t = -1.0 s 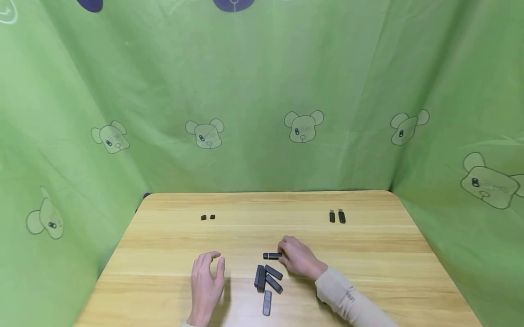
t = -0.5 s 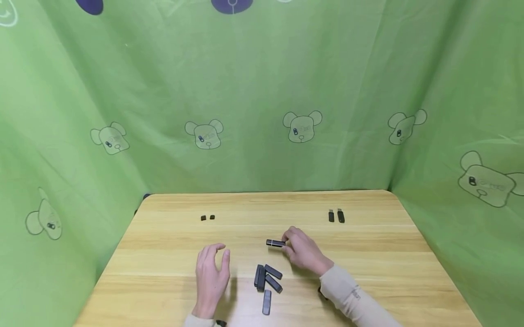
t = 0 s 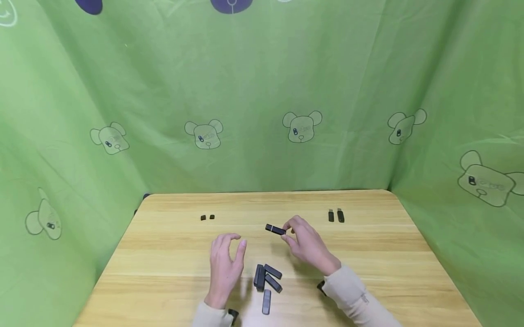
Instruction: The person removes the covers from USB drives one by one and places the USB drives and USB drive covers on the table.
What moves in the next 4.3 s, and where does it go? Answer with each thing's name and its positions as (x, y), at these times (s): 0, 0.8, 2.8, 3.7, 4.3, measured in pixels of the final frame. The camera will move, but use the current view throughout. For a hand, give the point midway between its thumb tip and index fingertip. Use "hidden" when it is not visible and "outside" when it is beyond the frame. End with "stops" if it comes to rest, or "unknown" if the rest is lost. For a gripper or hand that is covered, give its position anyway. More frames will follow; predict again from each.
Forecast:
black USB drive with silver band: (278, 231) (270, 236) (279, 251) (320, 202) (325, 201)
black USB cap: (269, 227) (259, 231) (218, 223) (230, 233) (233, 235)
left hand: (256, 238) (273, 232) (237, 225) (246, 233) (249, 236)
right hand: (295, 233) (287, 239) (296, 257) (334, 207) (337, 207)

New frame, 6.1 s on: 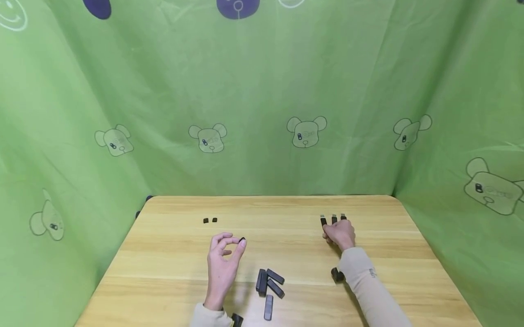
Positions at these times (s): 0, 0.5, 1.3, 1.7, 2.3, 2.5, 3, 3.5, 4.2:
black USB cap: (242, 239) (240, 237) (234, 221) (232, 218) (230, 217) (228, 218) (226, 221) stops
left hand: (257, 240) (254, 236) (246, 220) (244, 217) (242, 215) (241, 216) (239, 218) stops
right hand: (337, 230) (337, 227) (324, 217) (322, 221) (316, 231) (315, 237) (309, 250) (307, 264) (309, 267)

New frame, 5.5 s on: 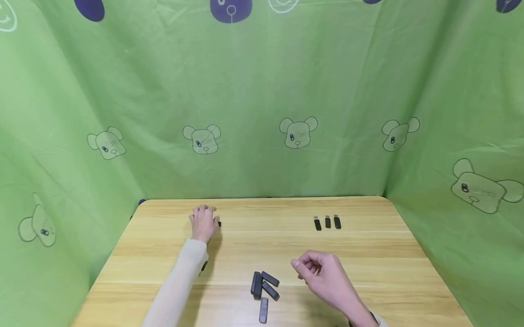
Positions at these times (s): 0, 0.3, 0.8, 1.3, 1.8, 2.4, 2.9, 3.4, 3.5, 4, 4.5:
gray USB drive: (264, 312) (264, 312) (264, 312) (264, 312) (264, 312) (263, 307) (268, 302) (269, 303) (270, 304) (273, 277) (272, 249)
gray USB cap: (264, 301) (264, 301) (264, 301) (264, 301) (264, 301) (264, 300) (264, 297) (264, 298) (265, 299) (269, 272) (268, 242)
left hand: (231, 211) (230, 214) (231, 238) (231, 254) (233, 261) (232, 262) (232, 263) (231, 265) (231, 265) (235, 261) (248, 248)
right hand: (305, 265) (308, 264) (307, 261) (301, 269) (284, 291) (277, 311) (281, 310) (284, 309) (284, 311) (285, 283) (285, 255)

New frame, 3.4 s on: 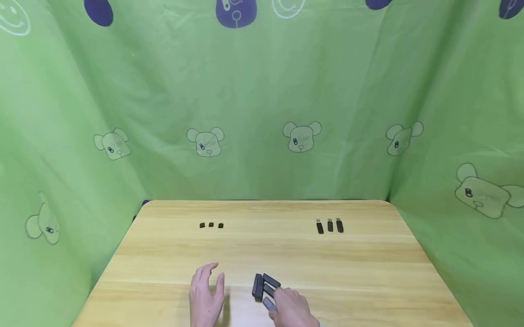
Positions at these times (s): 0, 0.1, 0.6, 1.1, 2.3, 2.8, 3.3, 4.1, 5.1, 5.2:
gray USB drive: (271, 306) (272, 307) (275, 280) (275, 251) (261, 266) (259, 264) (271, 267) (298, 224) (311, 226) (312, 227)
gray USB cap: (266, 301) (267, 301) (271, 274) (271, 244) (255, 258) (253, 256) (245, 252) (233, 245) (233, 251) (233, 251)
left hand: (233, 267) (234, 267) (237, 263) (251, 250) (269, 256) (268, 254) unknown
right hand: (286, 312) (286, 314) (288, 286) (287, 257) (275, 271) (275, 271) (287, 275) (313, 230) (322, 231) (322, 231)

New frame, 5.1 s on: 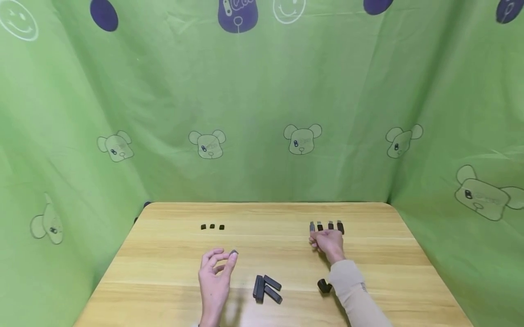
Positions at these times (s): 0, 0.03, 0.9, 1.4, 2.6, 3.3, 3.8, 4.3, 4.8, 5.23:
gray USB cap: (234, 252) (235, 252) (238, 251) (237, 244) (236, 225) (237, 228) (236, 232) (235, 229) stops
left hand: (249, 253) (249, 254) (252, 254) (250, 245) (249, 226) (249, 229) (248, 233) (246, 231) (248, 225) (248, 222)
right hand: (323, 233) (323, 233) (324, 234) (324, 232) (311, 236) (312, 255) (318, 259) (320, 261) stops

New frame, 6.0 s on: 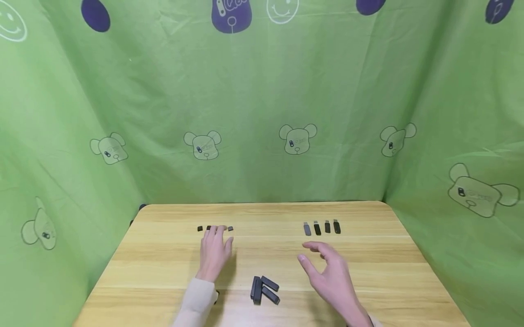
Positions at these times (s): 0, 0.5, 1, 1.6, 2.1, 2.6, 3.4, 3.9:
black capped USB drive: (270, 283) (270, 283) (270, 283) (270, 282) (269, 283) (269, 284) (275, 252) (270, 251)
left hand: (243, 231) (241, 248) (237, 258) (236, 263) (236, 264) (236, 264) (254, 253) (271, 249)
right hand: (313, 249) (294, 253) (286, 269) (282, 285) (283, 286) (283, 286) (287, 257) (282, 257)

